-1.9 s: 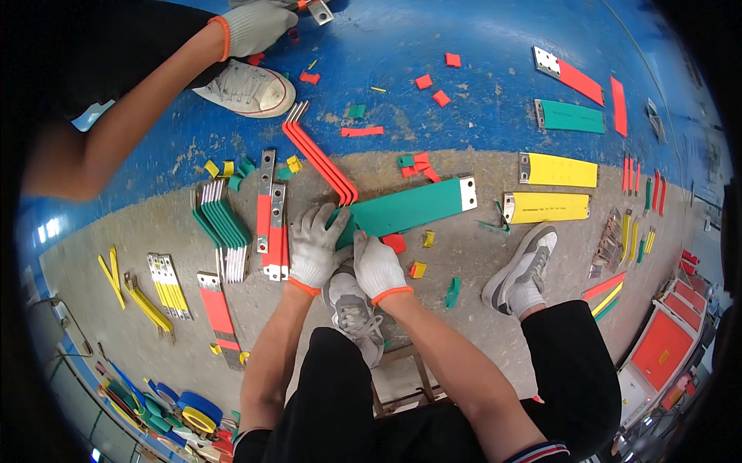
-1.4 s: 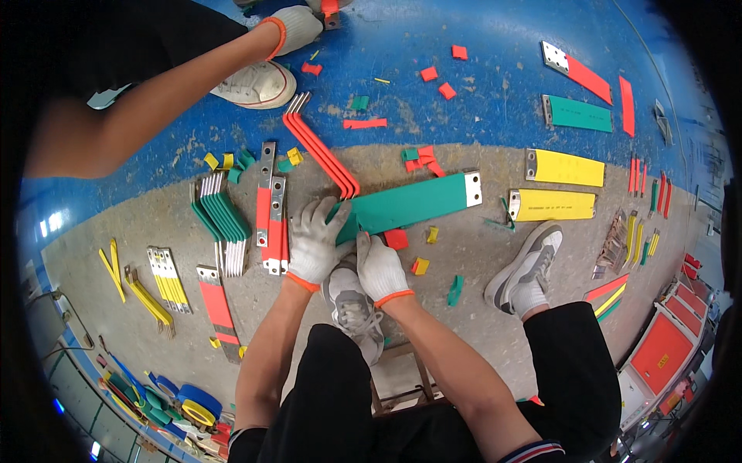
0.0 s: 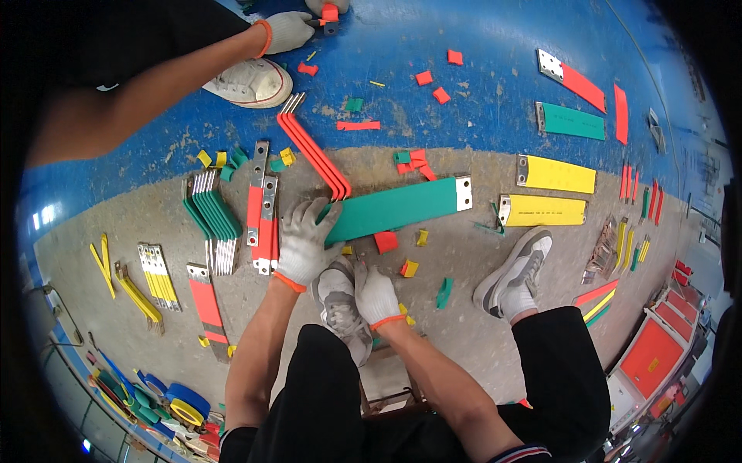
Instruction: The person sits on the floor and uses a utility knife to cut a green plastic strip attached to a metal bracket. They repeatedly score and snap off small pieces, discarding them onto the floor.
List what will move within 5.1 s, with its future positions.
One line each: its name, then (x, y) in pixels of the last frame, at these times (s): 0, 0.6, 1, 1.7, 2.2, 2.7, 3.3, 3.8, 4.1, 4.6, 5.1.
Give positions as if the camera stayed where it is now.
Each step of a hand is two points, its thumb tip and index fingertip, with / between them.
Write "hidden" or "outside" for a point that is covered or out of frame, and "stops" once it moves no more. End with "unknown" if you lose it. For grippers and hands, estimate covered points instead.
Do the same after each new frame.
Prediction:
red and black utility knife: (371, 284) (372, 248) (369, 248) (395, 218) (415, 222) (424, 227) (430, 229) (435, 232) (436, 232) (436, 233) (417, 250)
right hand: (360, 269)/(363, 269) (359, 232)/(362, 238) (355, 229)/(360, 241) (370, 219)/(394, 221) (389, 222)/(411, 223) (398, 226)/(419, 225) (407, 227)/(427, 227) (418, 230)/(431, 228) (422, 230)/(431, 228) (421, 231)/(430, 229) (411, 245)/(408, 235)

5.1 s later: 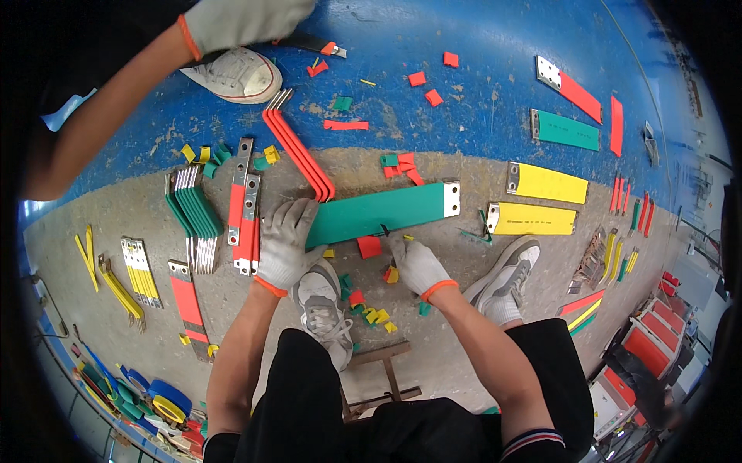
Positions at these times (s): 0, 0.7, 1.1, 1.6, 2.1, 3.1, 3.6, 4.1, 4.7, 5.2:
red and black utility knife: (402, 256) (414, 223) (416, 226) (415, 227) (387, 242) (406, 234) (397, 248) (393, 250) (394, 258) (395, 258)
right hand: (396, 251)/(394, 240) (385, 216)/(416, 234) (387, 222)/(416, 237) (389, 230)/(409, 231) (367, 243)/(385, 222) (385, 226)/(392, 232) (386, 234)/(389, 239) (384, 235)/(388, 240) (380, 244)/(390, 256) (387, 247)/(389, 259)

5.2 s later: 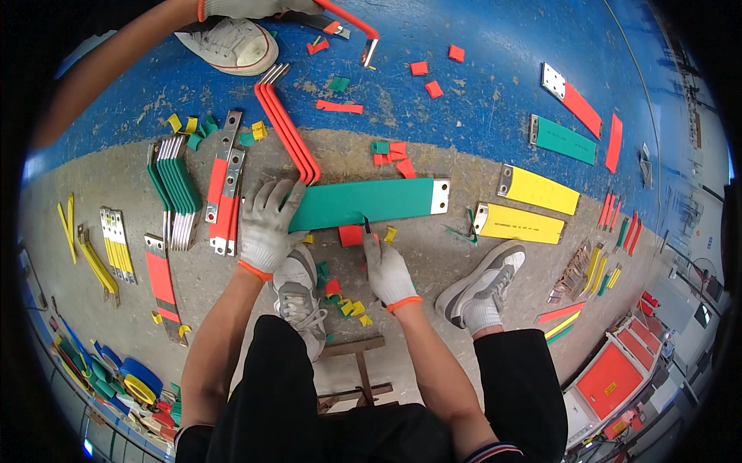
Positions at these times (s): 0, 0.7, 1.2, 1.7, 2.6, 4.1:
red and black utility knife: (376, 250) (378, 243) (379, 215) (378, 212) (364, 191) (330, 237)
right hand: (368, 238)/(369, 251) (377, 216)/(371, 248) (385, 188)/(367, 229) (358, 209)/(366, 224) (352, 175)/(349, 190) (320, 221)/(322, 232)

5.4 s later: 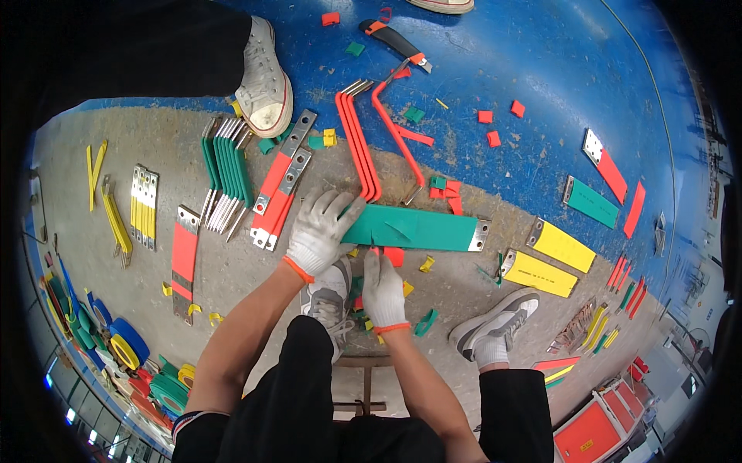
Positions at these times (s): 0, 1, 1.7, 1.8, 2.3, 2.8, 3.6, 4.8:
red and black utility knife: (379, 269) (414, 243) (425, 247) (425, 248) (413, 241) (412, 236) (424, 241) (411, 227)
right hand: (371, 254)/(371, 265) (386, 229)/(405, 248) (404, 240)/(421, 252) (403, 242)/(420, 254) (391, 236)/(414, 242) (389, 234)/(412, 238) (397, 235)/(418, 246) (410, 232)/(405, 208)

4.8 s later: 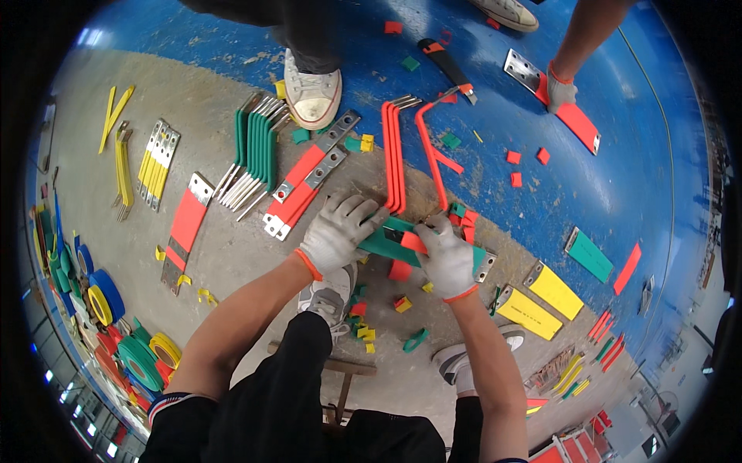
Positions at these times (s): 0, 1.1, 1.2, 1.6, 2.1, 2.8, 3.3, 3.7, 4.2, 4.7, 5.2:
green-sleeved flat metal bar: (408, 244) (408, 240) (410, 240) (409, 241) (411, 243) (411, 243) (410, 244) (419, 244) (423, 243) (431, 232) (424, 216)
red and black utility knife: (422, 245) (436, 229) (437, 230) (435, 254) (394, 257) (376, 284) (444, 290) (422, 317) (423, 306) (436, 268) (435, 243)
left hand: (366, 243)/(386, 211) (365, 241)/(385, 209) (366, 243)/(386, 210) (364, 247)/(387, 213) (361, 242)/(387, 214) (357, 252)/(387, 214) (355, 250)/(389, 215) (347, 244)/(383, 217) (352, 237)/(375, 222) (365, 222)/(386, 206) (371, 198)/(381, 183)
right hand: (420, 250)/(421, 226) (425, 229)/(435, 213) (426, 229)/(436, 212) (424, 250)/(438, 237) (384, 258)/(399, 248) (375, 280)/(384, 262) (430, 279)/(430, 279) (430, 290)/(409, 310) (428, 281)/(410, 312) (441, 252)/(421, 266) (442, 224)/(424, 242)

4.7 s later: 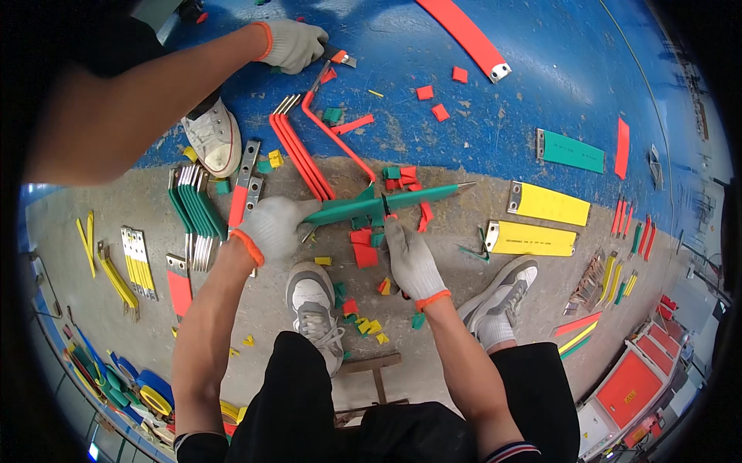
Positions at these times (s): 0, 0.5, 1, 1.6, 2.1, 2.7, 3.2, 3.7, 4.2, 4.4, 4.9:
green-sleeved flat metal bar: (373, 207) (363, 195) (365, 195) (361, 194) (363, 194) (360, 195) (364, 194) (367, 201) (370, 227) stops
red and black utility knife: (397, 240) (387, 215) (382, 220) (380, 219) (383, 231) (380, 244) (382, 252) (377, 261) (352, 298) stops
left hand: (305, 229)/(319, 205) (302, 205)/(309, 186) (304, 209)/(309, 189) (302, 210)/(308, 190) (303, 209)/(309, 189) (300, 210)/(307, 190) (305, 209)/(307, 192) (304, 220)/(310, 202) (312, 252)/(318, 232) (313, 253)/(319, 233) (316, 258)/(320, 238)
right hand: (391, 223)/(384, 243) (381, 194)/(379, 218) (375, 199)/(371, 218) (375, 198)/(370, 218) (377, 213)/(375, 227) (374, 228)/(372, 241) (377, 237)/(375, 250) (369, 246)/(370, 256) (344, 285)/(343, 297) (342, 285)/(341, 293) (342, 279)/(341, 291)

